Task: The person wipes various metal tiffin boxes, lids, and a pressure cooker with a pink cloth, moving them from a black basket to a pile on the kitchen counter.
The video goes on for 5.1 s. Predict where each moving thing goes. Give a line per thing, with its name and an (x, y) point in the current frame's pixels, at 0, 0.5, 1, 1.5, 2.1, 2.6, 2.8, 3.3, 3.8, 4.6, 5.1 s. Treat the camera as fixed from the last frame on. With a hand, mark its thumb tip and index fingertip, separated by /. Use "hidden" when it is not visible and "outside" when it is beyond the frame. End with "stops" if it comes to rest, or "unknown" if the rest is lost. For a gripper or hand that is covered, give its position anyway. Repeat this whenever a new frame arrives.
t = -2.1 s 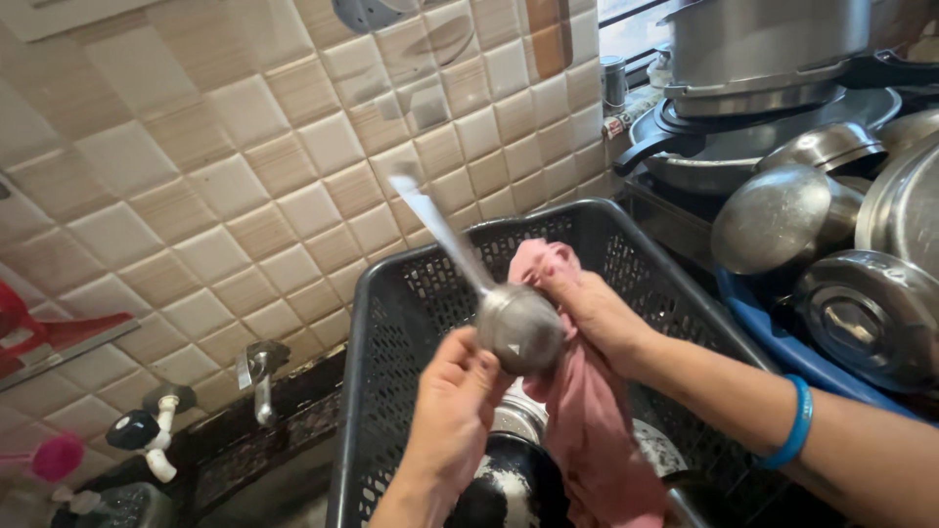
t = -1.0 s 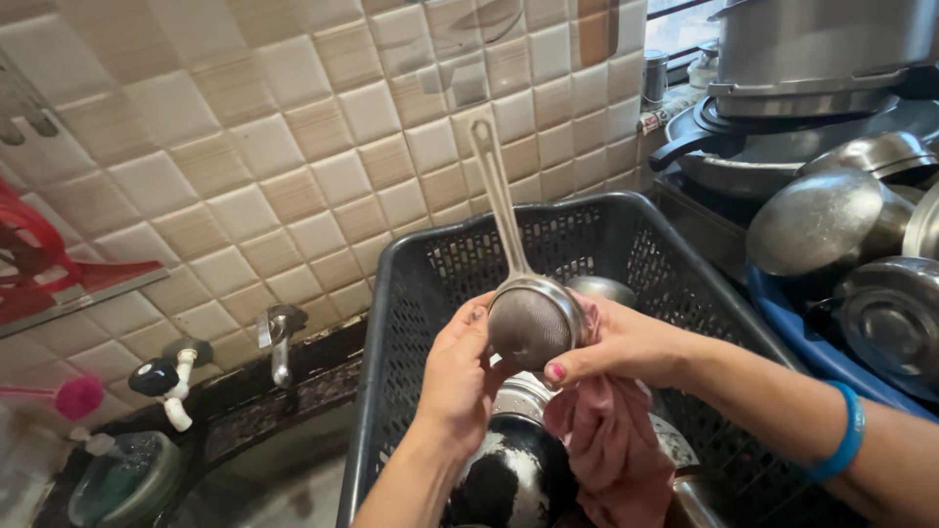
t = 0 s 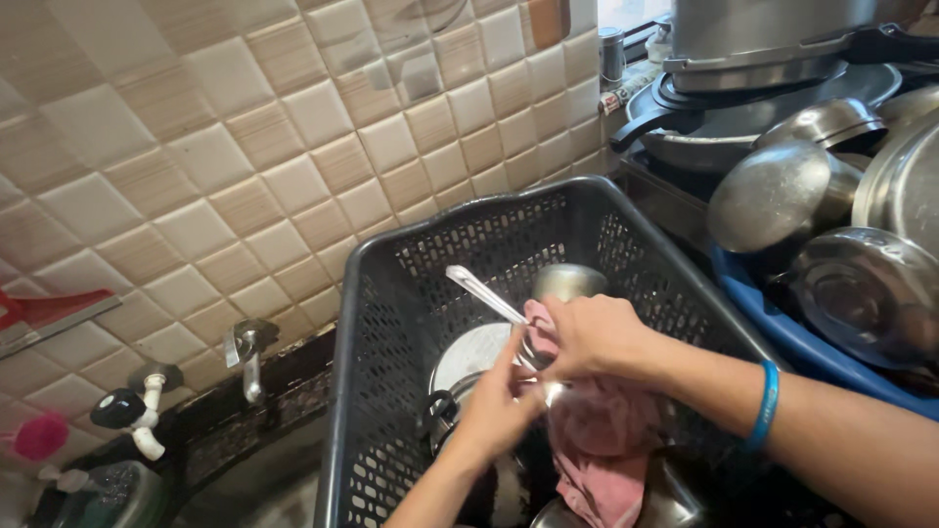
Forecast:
pink cloth: (602, 440) (607, 435) (538, 362) (544, 362) (544, 327) (485, 336) (466, 417) (521, 398) (510, 382) (515, 417) (585, 253)
steel tea strainer: (525, 330) (551, 320) hidden hidden hidden hidden (555, 329) stops
small black kadai with loop handles: (499, 477) (499, 477) (499, 477) (499, 472) (479, 431) (443, 368) (470, 360) (485, 384) (489, 390) (476, 382) (513, 361)
left hand: (544, 386)/(521, 326) (597, 479)/(597, 425) (513, 337)/(511, 333) (473, 410)/(432, 404) (449, 350)/(426, 343) (340, 302)/(375, 281) (379, 312)/(404, 288) (396, 312)/(418, 276) (403, 310)/(424, 276) (395, 303)/(409, 295) (431, 307)/(443, 302)
right hand: (544, 384)/(554, 314) (608, 378)/(593, 323) (543, 393)/(541, 355) (541, 367)/(543, 343) (513, 298)/(516, 290) (511, 387)/(475, 355) (512, 485)/(468, 469) (528, 424)/(501, 399) (515, 407)/(495, 389) (520, 473)/(517, 433) (576, 221)/(583, 247)

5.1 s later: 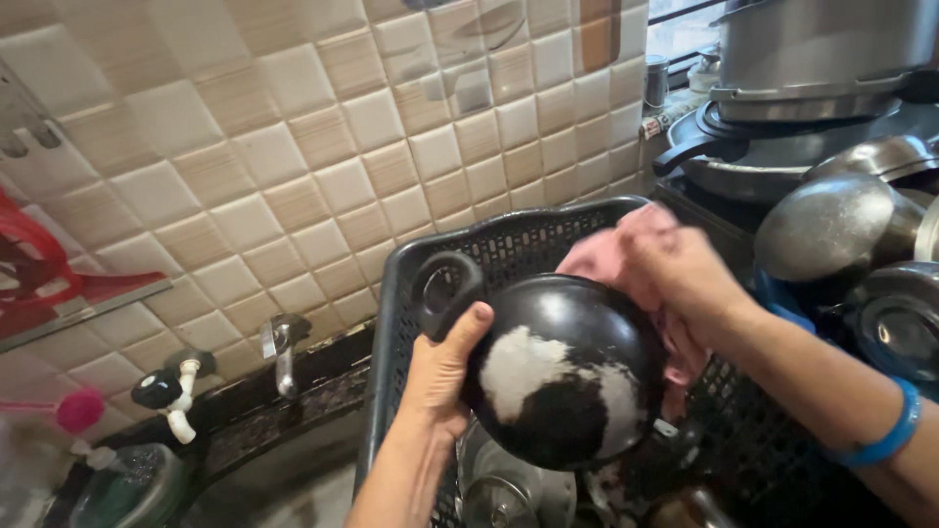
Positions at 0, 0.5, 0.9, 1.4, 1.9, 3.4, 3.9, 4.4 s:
pink cloth: (631, 271) (544, 303) (592, 283) (598, 245) (585, 314) (614, 359) (572, 367) (549, 346)
small black kadai with loop handles: (565, 370) (576, 394) (564, 370) (538, 334) (510, 319) (566, 420) (549, 418) (472, 344)
left hand: (485, 311)/(491, 308) (568, 342)/(554, 319) (540, 342)/(528, 319) (444, 318)/(469, 302) (417, 319)/(469, 288) (474, 327)/(458, 272) (499, 318)/(511, 296) (358, 312)/(375, 273)
right hand: (625, 239)/(628, 265) (542, 360)/(537, 331) (562, 354)/(557, 327) (589, 274)/(587, 268) (559, 419)/(539, 408) (564, 340)/(531, 282) (544, 360)/(521, 296) (565, 379)/(538, 322)

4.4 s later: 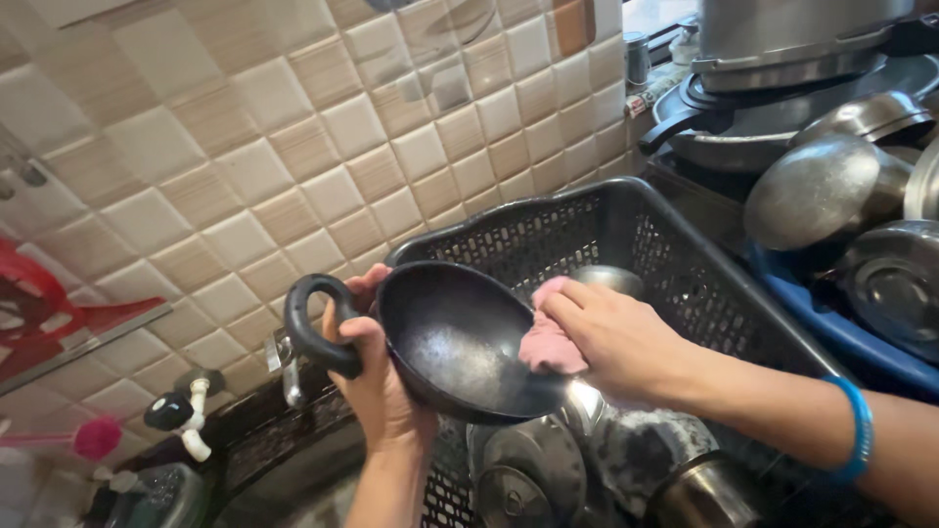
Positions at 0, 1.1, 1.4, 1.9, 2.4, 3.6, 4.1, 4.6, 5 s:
pink cloth: (550, 340) (596, 408) (658, 412) (642, 333) (628, 345) (634, 328) (631, 338) (642, 341) (637, 346)
small black kadai with loop handles: (469, 345) (564, 396) (496, 362) (519, 260) (561, 292) (589, 307) (594, 304) stops
left hand: (351, 320)/(369, 279) (461, 320)/(483, 290) (396, 308)/(432, 307) (464, 305)/(445, 290) (537, 324)/(541, 337) (611, 359)/(593, 344) (585, 351)/(594, 346) (534, 339)/(513, 321) (515, 350)/(484, 350)
right hand: (568, 372)/(538, 317) (594, 411)/(568, 376) (621, 428)/(567, 374) (608, 273)/(615, 259) (603, 285)/(601, 292) (613, 319)/(616, 286) (611, 332)/(592, 289) (598, 333)/(579, 293) (605, 351)/(577, 300)

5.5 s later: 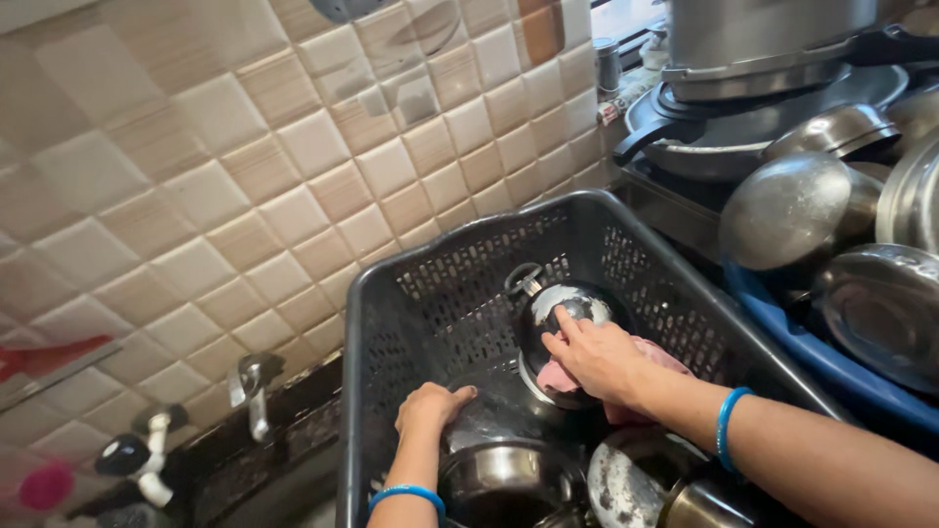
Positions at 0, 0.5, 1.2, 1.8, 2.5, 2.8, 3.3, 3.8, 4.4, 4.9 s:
pink cloth: (609, 374) (588, 391) (612, 394) (494, 304) (520, 292) (498, 350) (607, 296) (533, 337) (571, 298) (476, 372)
small black kadai with loop handles: (569, 330) (557, 344) hidden hidden (560, 418) stops
large round steel plate: (499, 433) (489, 467) (457, 459) (458, 478) (470, 376) (476, 417) (502, 373) (485, 421) (446, 355) (423, 345)
left hand: (474, 393)/(440, 403) (453, 415)/(413, 420) (420, 434)/(424, 388) (518, 394)/(506, 353) (507, 419)/(510, 365) (522, 424)/(525, 391) (493, 423)/(490, 401) (531, 432)/(529, 430) (381, 352)/(430, 345) (349, 346)/(397, 320)
right hand: (571, 364)/(551, 337) (605, 426)/(546, 373) (537, 360)/(540, 331) (462, 397)/(435, 357) (505, 306)/(490, 271) (480, 374)/(469, 324) (580, 231)/(565, 216) (524, 346)/(495, 308) (547, 243)/(539, 224) (484, 464)/(442, 424)

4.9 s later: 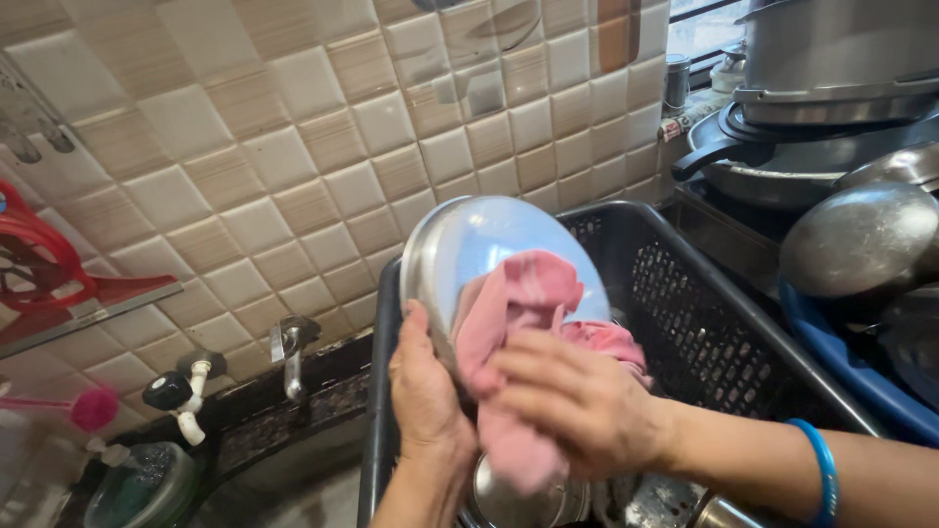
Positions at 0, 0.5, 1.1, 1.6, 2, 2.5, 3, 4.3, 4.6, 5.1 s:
pink cloth: (531, 345) (594, 261) (528, 400) (652, 294) (703, 228) (720, 202) (555, 342) (603, 338) (580, 406) (558, 332)
large round steel plate: (502, 301) (571, 340) (515, 314) (543, 315) (552, 273) (543, 338) (583, 362) (552, 349) (527, 323) (588, 365)
left hand: (412, 307)/(456, 291) (481, 317)/(521, 315) (419, 302)/(467, 291) (434, 321)/(493, 310) (387, 304)/(431, 288) (435, 327)/(444, 292) (461, 317)/(472, 279) (468, 311)/(467, 277) (437, 306)/(429, 272) (519, 320)/(512, 283)
right hand: (526, 432)/(495, 385) (582, 269)/(574, 223) (530, 451)/(496, 408) (632, 225)/(621, 224) (727, 176)/(707, 172) (634, 240)/(630, 209) (569, 344)/(530, 289) (590, 341)/(588, 289) (598, 421)/(557, 371) (574, 382)/(544, 331)

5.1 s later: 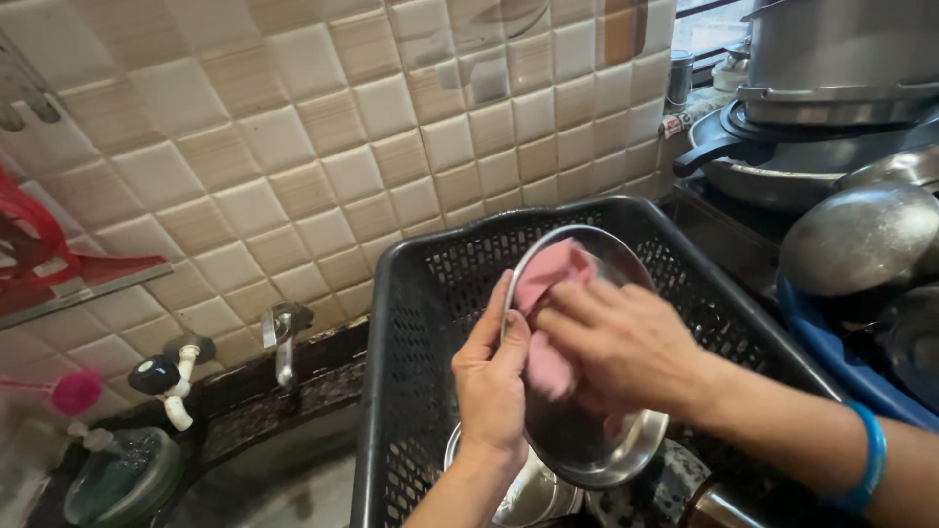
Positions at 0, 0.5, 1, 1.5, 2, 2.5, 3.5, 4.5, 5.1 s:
pink cloth: (558, 323) (598, 358) (543, 381) (593, 354) (581, 347) (547, 399) (563, 395) (625, 263) (654, 337)
large round steel plate: (587, 356) (515, 310) (585, 354) (544, 335) (548, 339) (569, 338) (578, 322) (527, 305) (697, 363)
left hand: (518, 309)/(512, 272) (428, 291)/(421, 255) (506, 310)/(501, 272) (464, 297)/(461, 262) (469, 299)/(466, 263) (507, 310)/(501, 274) (521, 306)/(506, 260) (406, 289)/(406, 251) (492, 311)/(506, 270)
right hand: (572, 373)/(544, 321) (603, 358)/(582, 318) (553, 408)/(527, 376) (597, 355)/(572, 298) (584, 353)/(548, 297) (572, 417)/(535, 406) (564, 367)/(531, 349) (649, 257)/(626, 211) (694, 254)/(653, 252)

